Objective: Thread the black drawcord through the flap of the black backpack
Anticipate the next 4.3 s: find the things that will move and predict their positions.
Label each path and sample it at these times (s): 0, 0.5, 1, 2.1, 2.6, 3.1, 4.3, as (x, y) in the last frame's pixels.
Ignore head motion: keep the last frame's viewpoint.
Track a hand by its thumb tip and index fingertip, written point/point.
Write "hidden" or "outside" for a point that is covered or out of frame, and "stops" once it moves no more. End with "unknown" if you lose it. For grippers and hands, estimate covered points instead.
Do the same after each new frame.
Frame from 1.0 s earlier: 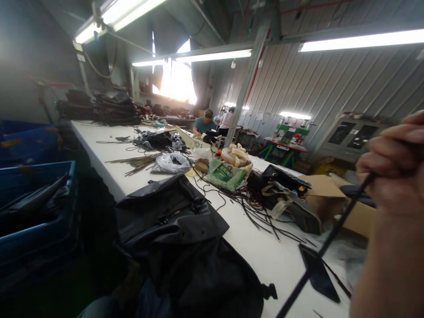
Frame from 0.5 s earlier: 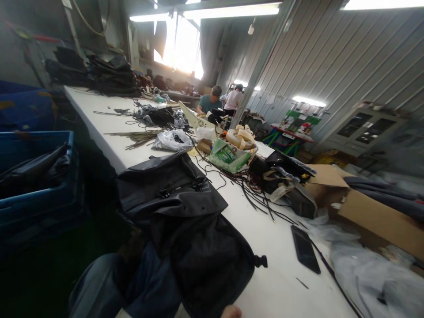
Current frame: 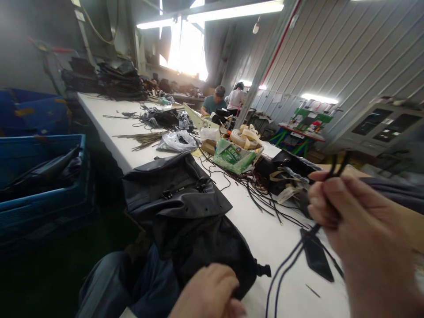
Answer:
black backpack: (189, 223) (193, 220) (197, 216) (198, 218) (196, 220) (191, 223) (190, 218)
black drawcord: (301, 243) (220, 209) (197, 229) (260, 307) (254, 305) (190, 226) (185, 227)
right hand: (328, 173)/(322, 175) (218, 213)/(215, 222) (201, 232)/(204, 247) (209, 202)/(208, 209) (206, 199)/(210, 206) (195, 228)/(194, 237) (187, 233)/(186, 245)

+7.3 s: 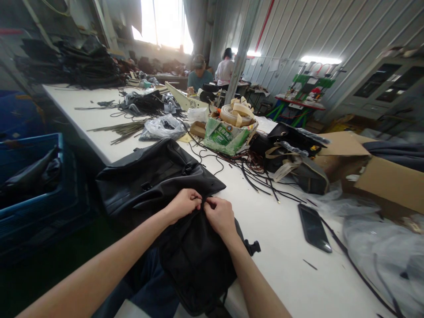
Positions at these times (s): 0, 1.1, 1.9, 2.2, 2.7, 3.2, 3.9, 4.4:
black backpack: (182, 223) (184, 228) (150, 228) stops
black drawcord: (202, 205) (205, 203) (182, 123) (178, 181) (183, 178) (174, 177) (180, 141) hidden
left hand: (202, 203)/(204, 201) (202, 202)/(204, 204) (168, 23)/(172, 44) (202, 120)/(202, 140) (180, 156)/(183, 142) (168, 155)/(177, 146) (174, 80)/(190, 107) unknown
right hand: (208, 204)/(203, 208) (208, 207)/(204, 206) (206, 243)/(206, 221) (216, 197)/(213, 178) (178, 183)/(172, 199) (177, 184)/(170, 193) (184, 159)/(178, 167) unknown

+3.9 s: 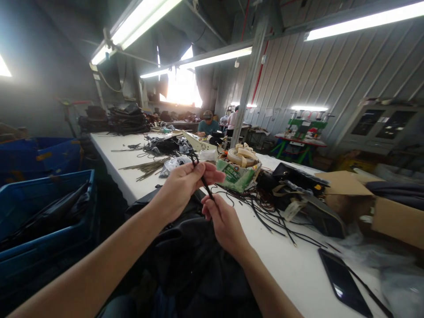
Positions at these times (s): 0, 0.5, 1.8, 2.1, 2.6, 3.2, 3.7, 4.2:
black drawcord: (207, 188) (236, 133) (239, 190) (236, 186) (237, 181) (206, 186) (218, 191) (191, 241)
left hand: (210, 162)/(216, 171) (259, 48)/(270, 71) (242, 123)/(243, 138) (246, 121)/(241, 129) (253, 112)/(250, 125) (226, 127)/(227, 133) (210, 125)/(220, 142) (159, 292)/outside
right hand: (208, 200)/(202, 205) (227, 137)/(218, 147) (231, 144)/(224, 165) (230, 136)/(223, 159) (235, 135)/(224, 151) (244, 168)/(248, 153) (232, 129)/(236, 110) (193, 228)/(187, 228)

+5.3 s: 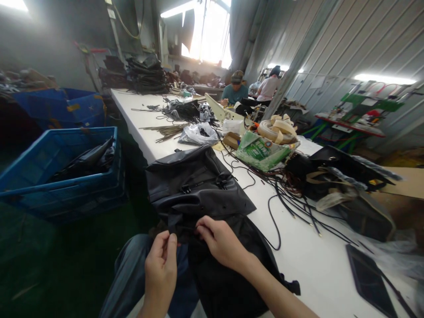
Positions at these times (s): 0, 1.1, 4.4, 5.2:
black backpack: (205, 214) (205, 207) (197, 219) (205, 219)
black drawcord: (273, 221) (272, 219) (256, 226) (274, 228)
left hand: (176, 235)/(175, 235) (175, 238)/(173, 238) (143, 231)/(152, 231) (170, 236)/(176, 243)
right hand: (200, 229)/(195, 233) (191, 229)/(189, 229) (186, 225)/(184, 224) (185, 235)/(185, 228)

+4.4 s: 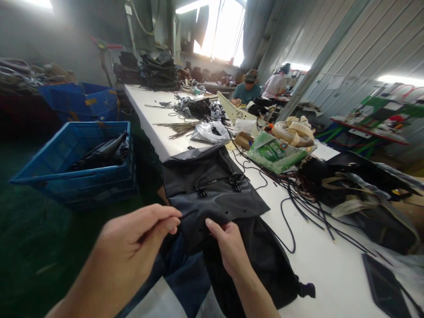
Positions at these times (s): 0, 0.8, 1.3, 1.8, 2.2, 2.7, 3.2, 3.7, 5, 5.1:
black backpack: (219, 215) (224, 216) (226, 217) (225, 220) (225, 226) (225, 226) (224, 226) (226, 226) stops
black drawcord: (289, 225) (296, 230) (298, 229) (299, 231) (243, 231) (278, 224) (274, 214) (286, 221) (272, 236) (271, 237)
left hand: (176, 222)/(182, 222) (191, 229)/(196, 236) (195, 232)/(200, 242) (195, 231)/(201, 226) (176, 252)/(184, 224) (177, 230)/(175, 215) (189, 247)/(201, 223) (205, 220)/(211, 207) (224, 226)/(223, 216) (225, 236)/(220, 224)
right hand: (206, 219)/(202, 219) (205, 229)/(204, 223) (206, 231)/(205, 225) (206, 238)/(201, 244) (270, 221)/(266, 220) (301, 224)/(297, 218) (306, 210)/(302, 204) (326, 207)/(315, 196) (307, 220)/(300, 220) (306, 222)/(299, 221)

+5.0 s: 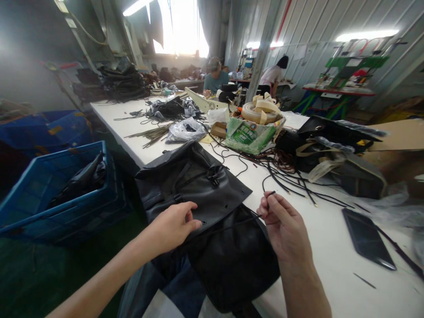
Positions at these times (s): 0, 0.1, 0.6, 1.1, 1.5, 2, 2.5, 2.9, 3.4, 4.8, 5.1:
black backpack: (203, 221) (204, 221) (205, 221) (207, 220) (203, 217) (203, 215) (203, 213) (202, 211) (201, 208) (201, 215) (207, 216)
black drawcord: (242, 222) (242, 223) (243, 224) (243, 226) (265, 221) (265, 221) (265, 222) (263, 221) (260, 220) (196, 187) (190, 203)
left hand: (199, 224)/(200, 213) (202, 234)/(198, 223) (205, 231)/(197, 227) (198, 230)/(199, 231) (194, 218)/(194, 227) (195, 222)/(195, 231) (194, 223)/(196, 231) (194, 224)/(198, 231) (199, 215)/(204, 216) (186, 160)/(186, 164) (170, 186)/(169, 185)
right hand: (268, 197)/(266, 198) (268, 199)/(266, 199) (266, 201)/(263, 200) (263, 202)/(261, 201) (214, 224)/(210, 226) (211, 223)/(208, 230) (208, 219)/(208, 230) (206, 217)/(206, 230) (204, 217)/(202, 218) (205, 210)/(203, 208) (238, 212)/(237, 210)

